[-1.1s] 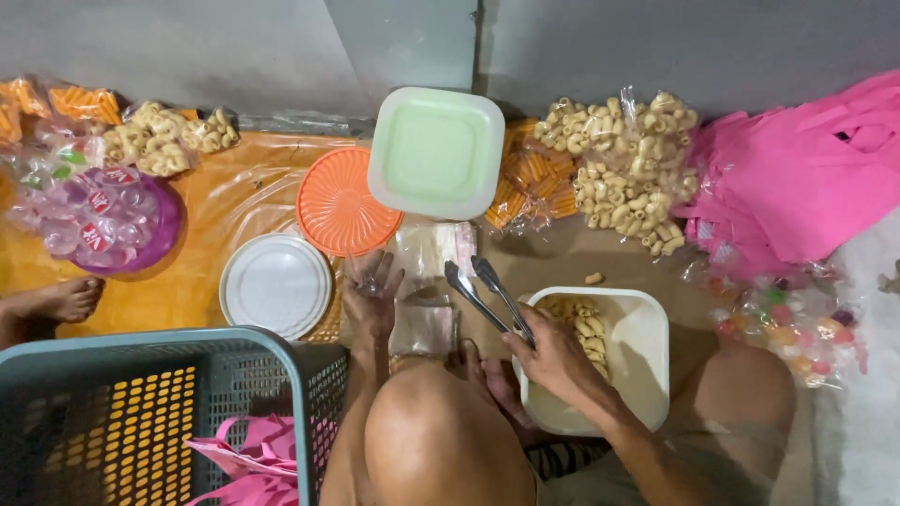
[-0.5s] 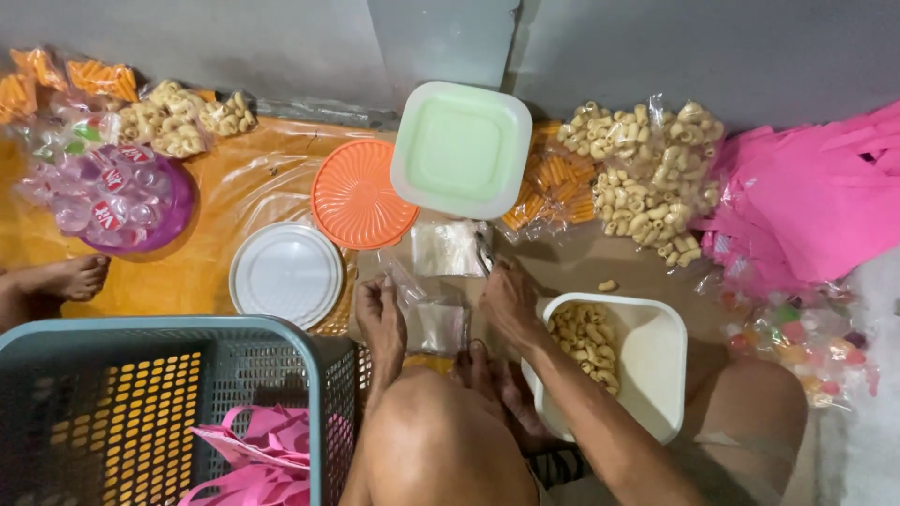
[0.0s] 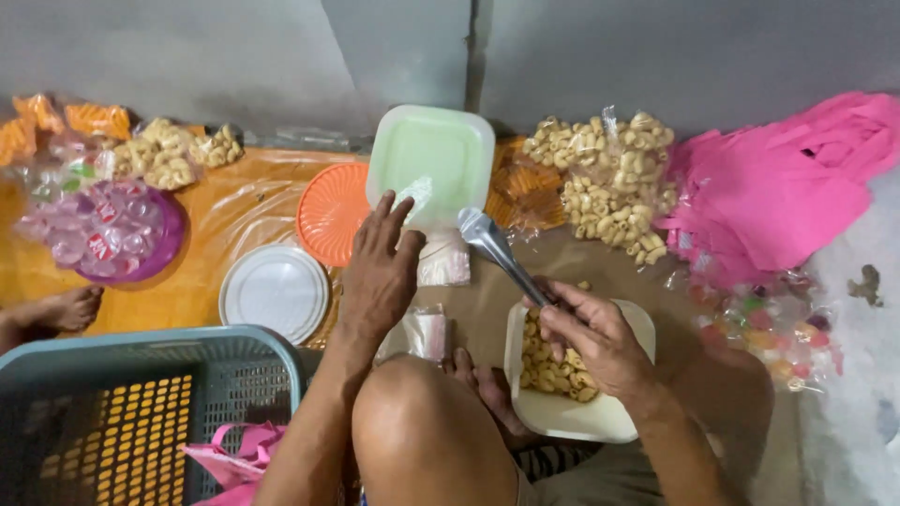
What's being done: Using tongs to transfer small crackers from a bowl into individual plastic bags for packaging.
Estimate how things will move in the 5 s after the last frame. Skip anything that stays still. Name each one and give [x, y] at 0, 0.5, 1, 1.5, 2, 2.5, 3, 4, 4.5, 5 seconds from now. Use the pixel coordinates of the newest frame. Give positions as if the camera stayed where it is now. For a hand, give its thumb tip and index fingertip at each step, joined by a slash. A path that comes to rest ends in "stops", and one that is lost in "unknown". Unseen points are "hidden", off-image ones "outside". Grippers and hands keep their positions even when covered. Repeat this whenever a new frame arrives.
metal tongs: [506, 261] [614, 303] [655, 322] [600, 331] [627, 338] [592, 340] [592, 344] [598, 346] [594, 343] [598, 335]
small clear plastic bag: [418, 205] [545, 214] [545, 260] [542, 289] [531, 287] [548, 285] [535, 295] [535, 284] [566, 306] [544, 297]
left hand: [419, 238]/[416, 241] [536, 262]/[482, 176] [552, 284]/[540, 286] [552, 303]/[551, 284] [550, 278]/[540, 288] [567, 287]/[565, 303] [548, 280]/[547, 303] [544, 274]/[554, 293] [606, 324]/[594, 325] [546, 273]/[560, 288]
right hand: [543, 310]/[531, 282] [651, 351]/[619, 319] [688, 385]/[663, 346] [630, 388]/[621, 351] [657, 400]/[649, 361] [622, 394]/[619, 358] [625, 398]/[621, 362] [626, 402]/[626, 366] [611, 382]/[609, 352] [611, 369]/[616, 339]

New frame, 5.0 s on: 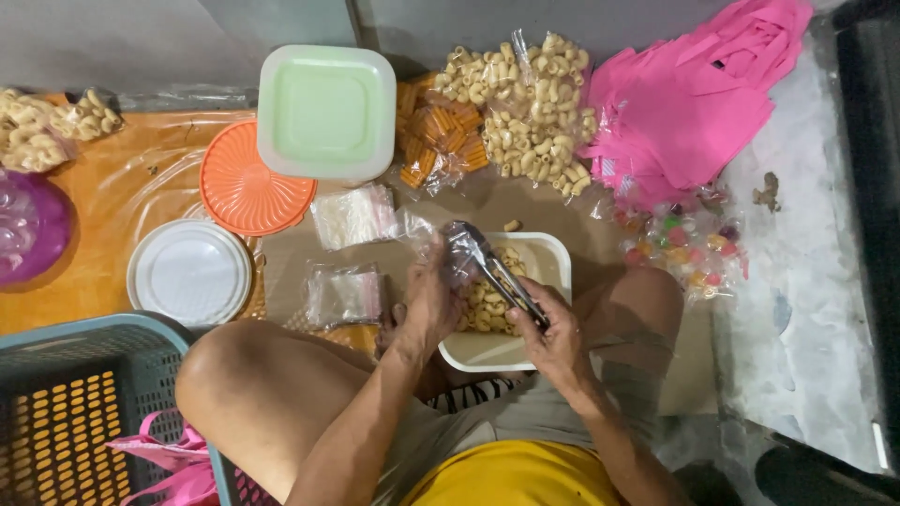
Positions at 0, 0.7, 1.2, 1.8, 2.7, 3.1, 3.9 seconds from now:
metal tongs: [501, 277] [534, 291] [497, 285] [504, 285] [503, 301] [503, 293] [497, 277]
small clear plastic bag: [442, 246] [412, 239] [420, 241] [413, 234] [403, 236] [404, 233] [425, 240]
left hand: [436, 220]/[461, 234] [410, 222]/[404, 225] [413, 214]/[412, 226] [417, 219]/[410, 223] [404, 220]/[403, 230] [408, 219]/[406, 226] [435, 226]/[433, 223]
right hand: [515, 309]/[518, 278] [555, 327]/[553, 287] [514, 295]/[513, 283] [515, 316]/[522, 303] [518, 316]/[518, 312] [526, 317]/[519, 304] [518, 309]/[510, 280]

